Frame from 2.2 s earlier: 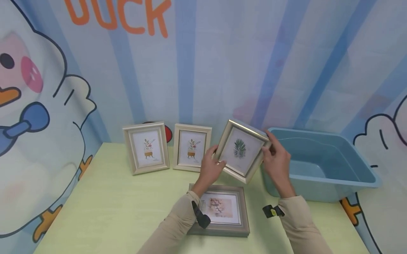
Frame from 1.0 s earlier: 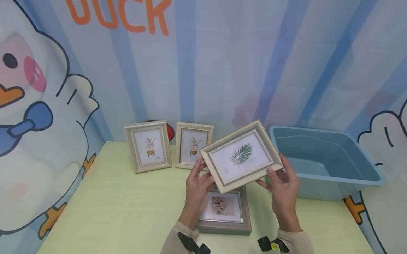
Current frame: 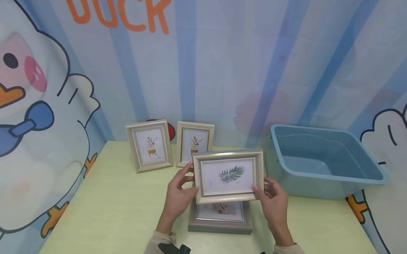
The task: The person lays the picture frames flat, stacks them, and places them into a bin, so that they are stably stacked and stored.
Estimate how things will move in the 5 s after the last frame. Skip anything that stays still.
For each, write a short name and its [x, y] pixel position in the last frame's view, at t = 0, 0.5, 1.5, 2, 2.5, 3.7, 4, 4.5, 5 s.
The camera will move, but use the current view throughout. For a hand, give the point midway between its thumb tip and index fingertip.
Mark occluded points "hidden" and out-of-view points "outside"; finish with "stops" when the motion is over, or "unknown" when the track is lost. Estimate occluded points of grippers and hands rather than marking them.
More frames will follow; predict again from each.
gold picture frame with green leaf print: [228, 176] [228, 186] [225, 193] [225, 199] [224, 197] [232, 192] [229, 187] [224, 188] [221, 188]
left hand: [195, 172] [196, 178] [199, 171] [201, 175] [199, 179] [197, 179] [198, 172] [193, 167] [191, 166]
right hand: [252, 177] [250, 170] [244, 186] [246, 194] [252, 197] [253, 188] [253, 184] [253, 179] [250, 183]

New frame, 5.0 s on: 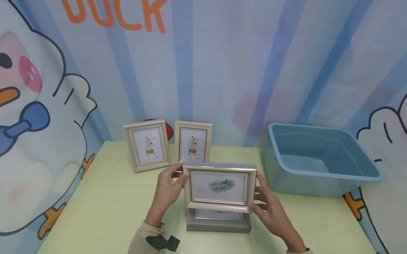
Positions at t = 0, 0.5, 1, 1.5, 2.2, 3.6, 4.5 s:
gold picture frame with green leaf print: [219, 187] [216, 189] [219, 191] [219, 199] [219, 199] [219, 200] [219, 202]
left hand: [190, 166] [186, 161] [189, 171] [190, 183] [193, 184] [193, 188] [181, 156]
right hand: [248, 182] [246, 185] [248, 187] [247, 193] [244, 191] [243, 196] [221, 139]

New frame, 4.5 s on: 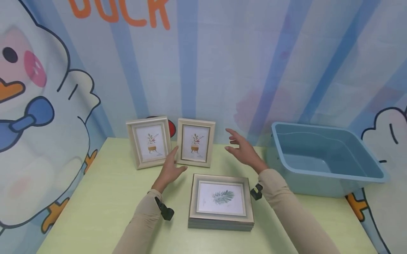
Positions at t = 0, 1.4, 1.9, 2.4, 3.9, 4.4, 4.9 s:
cream picture frame with flower pot print: [195, 143] [197, 143] [199, 134] [204, 139] [218, 177] [221, 179] [222, 187]
left hand: [184, 154] [184, 152] [177, 145] [180, 150] [186, 165] [193, 164] [199, 167]
right hand: [224, 138] [210, 129] [219, 125] [228, 134] [239, 160] [242, 167] [243, 182]

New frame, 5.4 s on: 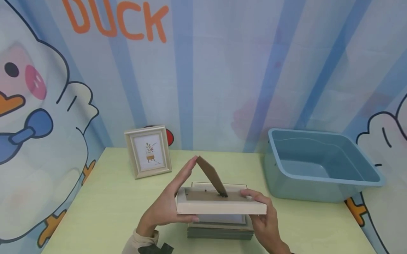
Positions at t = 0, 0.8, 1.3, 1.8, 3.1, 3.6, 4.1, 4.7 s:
cream picture frame with flower pot print: [220, 200] [224, 195] [225, 185] [223, 189] [221, 195] [222, 202] stops
left hand: [196, 183] [191, 192] [191, 174] [193, 169] [188, 173] [192, 186] [195, 184] [196, 184]
right hand: [244, 196] [252, 196] [250, 182] [255, 180] [249, 188] [249, 193] [248, 192] [245, 195]

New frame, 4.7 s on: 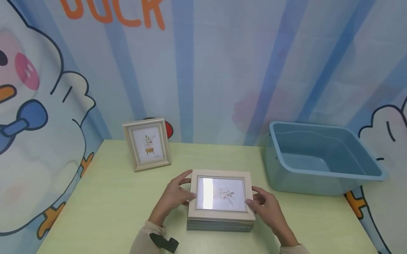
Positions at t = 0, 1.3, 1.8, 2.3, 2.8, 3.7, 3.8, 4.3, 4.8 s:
left hand: [195, 178] [195, 181] [195, 182] [175, 177] [150, 167] [139, 158] [138, 158] [140, 156] [142, 157]
right hand: [245, 189] [245, 193] [245, 193] [246, 171] [205, 143] [168, 131] [166, 130] [164, 126] [162, 129]

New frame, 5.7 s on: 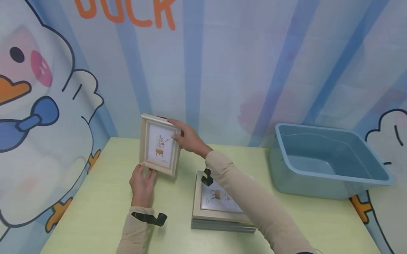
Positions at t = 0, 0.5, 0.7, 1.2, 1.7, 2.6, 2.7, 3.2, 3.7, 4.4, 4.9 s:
champagne ridged picture frame with flower pot print: [160, 145] [168, 140] [172, 140] [182, 141] [187, 151] [203, 164] [203, 165] [205, 165] [207, 176] [213, 187] [213, 188]
left hand: [148, 159] [155, 158] [156, 158] [158, 158] [159, 158] [171, 162] [170, 162] [180, 165] [181, 165] [190, 180] [191, 181]
right hand: [172, 127] [186, 126] [191, 126] [208, 132] [220, 147] [224, 149] [224, 151] [229, 158] [232, 170] [240, 180] [239, 181]

